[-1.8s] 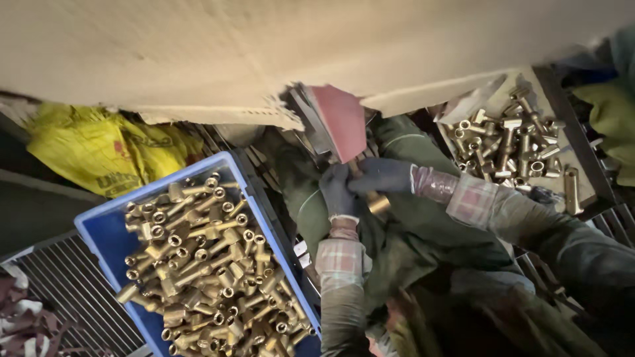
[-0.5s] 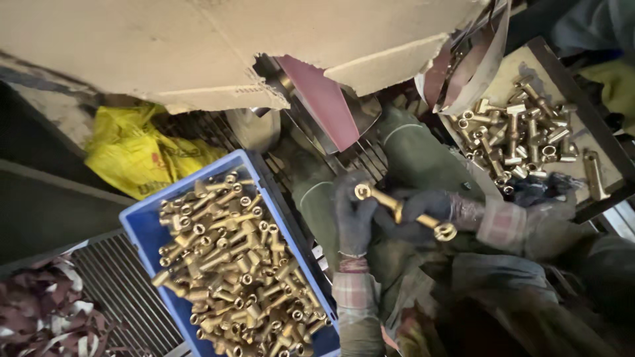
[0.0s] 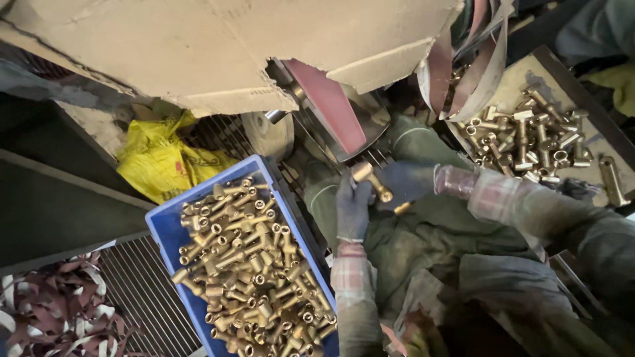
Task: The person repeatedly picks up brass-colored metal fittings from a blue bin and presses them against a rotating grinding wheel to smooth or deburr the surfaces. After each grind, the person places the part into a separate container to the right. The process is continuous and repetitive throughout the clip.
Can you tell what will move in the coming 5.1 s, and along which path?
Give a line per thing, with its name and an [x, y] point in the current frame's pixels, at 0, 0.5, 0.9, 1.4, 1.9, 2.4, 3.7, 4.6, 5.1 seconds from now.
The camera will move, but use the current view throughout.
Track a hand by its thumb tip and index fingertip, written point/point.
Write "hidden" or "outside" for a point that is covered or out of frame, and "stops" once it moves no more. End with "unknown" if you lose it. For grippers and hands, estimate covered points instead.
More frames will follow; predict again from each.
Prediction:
brass pipe fitting: [382, 190] [380, 180] [377, 169] [378, 180] [377, 168] [381, 178] [383, 221] [375, 129] [385, 130]
left hand: [366, 182]/[362, 168] [360, 167]/[365, 172] [366, 167]/[365, 168] [358, 167]/[360, 164] [364, 163]/[367, 161] [365, 164]/[363, 160] [397, 233]/[379, 204] [368, 151]/[373, 155] [367, 156]/[368, 156]
right hand: [379, 210]/[374, 188] [371, 191]/[379, 187] [356, 166]/[364, 171] [376, 192]/[384, 183] [363, 172]/[365, 175] [375, 192]/[376, 182] [394, 225]/[383, 198] [371, 130]/[370, 124] [375, 136]/[373, 137]

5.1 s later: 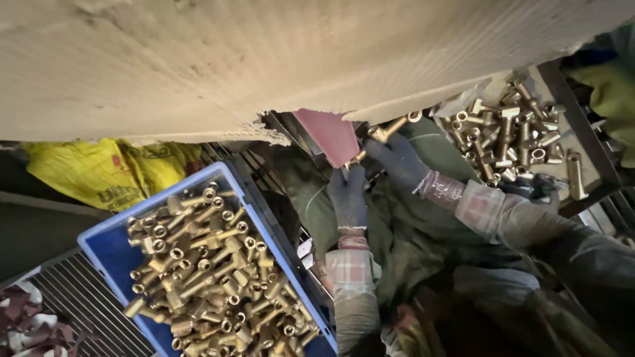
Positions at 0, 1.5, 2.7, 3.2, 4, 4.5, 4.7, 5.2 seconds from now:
brass pipe fitting: [379, 137] [375, 136] [411, 172] [391, 206] [368, 188] stops
left hand: [358, 166]/[358, 165] [357, 167]/[359, 170] [383, 208]/[358, 185] [367, 209]/[362, 195] [349, 176]/[350, 176] [345, 172]/[352, 173] [341, 166]/[348, 166] [345, 172]/[349, 173]
right hand: [368, 145]/[363, 143] [366, 143]/[363, 150] [397, 187]/[391, 158] [385, 220]/[379, 202] [366, 205]/[359, 192] [361, 203]/[359, 195] [355, 191]/[360, 187] [363, 202]/[365, 195]

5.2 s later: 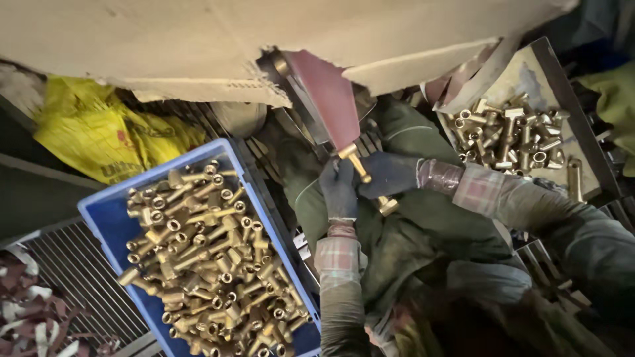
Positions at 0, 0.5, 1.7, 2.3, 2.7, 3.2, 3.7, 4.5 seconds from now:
brass pipe fitting: [367, 179] [366, 178] [362, 168] [368, 178] [364, 169] [405, 236] [369, 180] [360, 168]
left hand: [346, 163]/[350, 165] [344, 160]/[349, 162] [344, 151]/[348, 150] [350, 161]/[350, 167] [354, 154]/[351, 148] [373, 221]/[368, 200] [355, 169]/[354, 166] [342, 151]/[348, 152]
right hand: [362, 193]/[365, 186] [355, 187]/[363, 184] [348, 169]/[350, 172] [361, 191]/[362, 185] [352, 172]/[354, 176] [394, 251]/[392, 253] [360, 201]/[365, 183] [347, 170]/[346, 174]

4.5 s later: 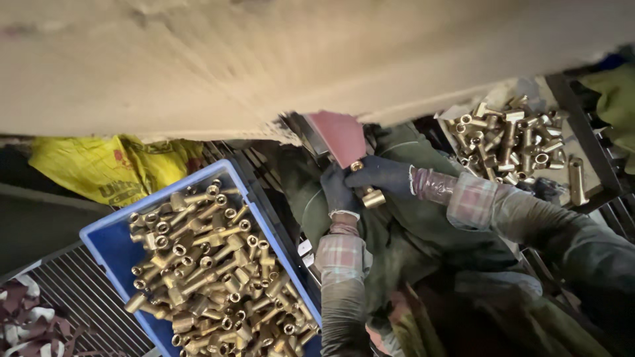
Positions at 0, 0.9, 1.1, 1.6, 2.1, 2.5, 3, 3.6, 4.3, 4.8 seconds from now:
brass pipe fitting: [363, 178] [367, 180] [366, 186] [370, 191] [371, 178] [412, 244] [414, 198] [366, 134] [376, 135] [402, 201]
left hand: [344, 161]/[350, 161] [353, 171]/[355, 171] [346, 171]/[347, 172] [349, 175]/[352, 171] [348, 168]/[355, 175] [392, 266]/[379, 231] [387, 231]/[376, 207] [354, 159]/[355, 158] [361, 171]/[358, 164] [374, 226]/[371, 227]
right hand: [351, 184]/[349, 186] [349, 182]/[353, 188] [358, 200]/[359, 197] [364, 210]/[369, 204] [372, 198]/[369, 196] [415, 258]/[396, 238] [407, 206]/[387, 201] [358, 135]/[350, 129] [368, 150]/[364, 149] [407, 216]/[396, 210]

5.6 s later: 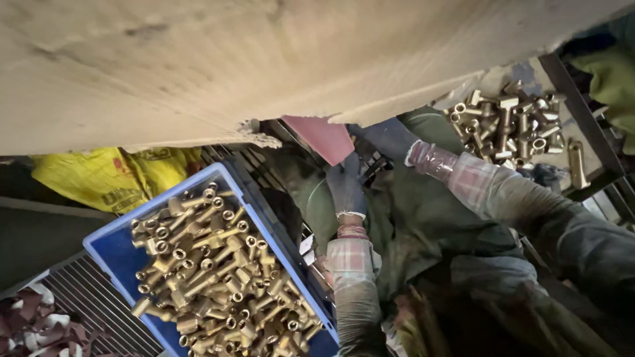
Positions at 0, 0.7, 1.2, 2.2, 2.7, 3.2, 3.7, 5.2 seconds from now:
brass pipe fitting: [375, 164] [373, 143] [483, 135] hidden hidden hidden [489, 120] [489, 120]
brass pipe fitting: hidden hidden hidden [272, 289] [360, 264] [395, 248] [372, 187] [360, 172]
left hand: [351, 156]/[355, 161] [364, 183]/[357, 169] [420, 202]/[411, 186] [285, 278]/[268, 279] [330, 278]/[298, 267] [328, 260]/[323, 250] [353, 177]/[356, 173] [339, 155]/[343, 156]
right hand: [351, 128]/[345, 112] [374, 161]/[366, 155] [517, 132]/[504, 132] [393, 181]/[387, 169] [363, 285]/[340, 251] [392, 265]/[387, 253] [366, 206]/[365, 194] [347, 181]/[346, 173]

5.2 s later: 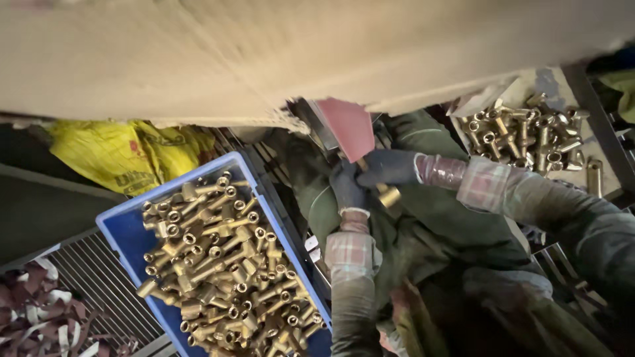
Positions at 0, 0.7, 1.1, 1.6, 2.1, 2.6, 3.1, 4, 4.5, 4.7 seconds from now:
brass pipe fitting: [373, 177] [375, 181] [378, 186] [375, 179] [381, 184] [375, 174] [399, 233] [381, 179] [377, 171] [380, 180]
left hand: [353, 158]/[357, 159] [349, 161]/[353, 163] [358, 168]/[360, 173] [353, 159]/[357, 160] [362, 170]/[362, 177] [355, 150]/[360, 152] [379, 179]/[377, 180] [362, 158]/[367, 161] [358, 149]/[364, 149] [362, 160]/[363, 160]
right hand: [359, 184]/[359, 176] [362, 186]/[365, 182] [374, 200]/[375, 190] [363, 183]/[358, 180] [378, 203]/[373, 191] [359, 174]/[362, 178] [414, 220]/[413, 210] [371, 193]/[375, 189] [364, 179]/[368, 184] [373, 197]/[375, 184]

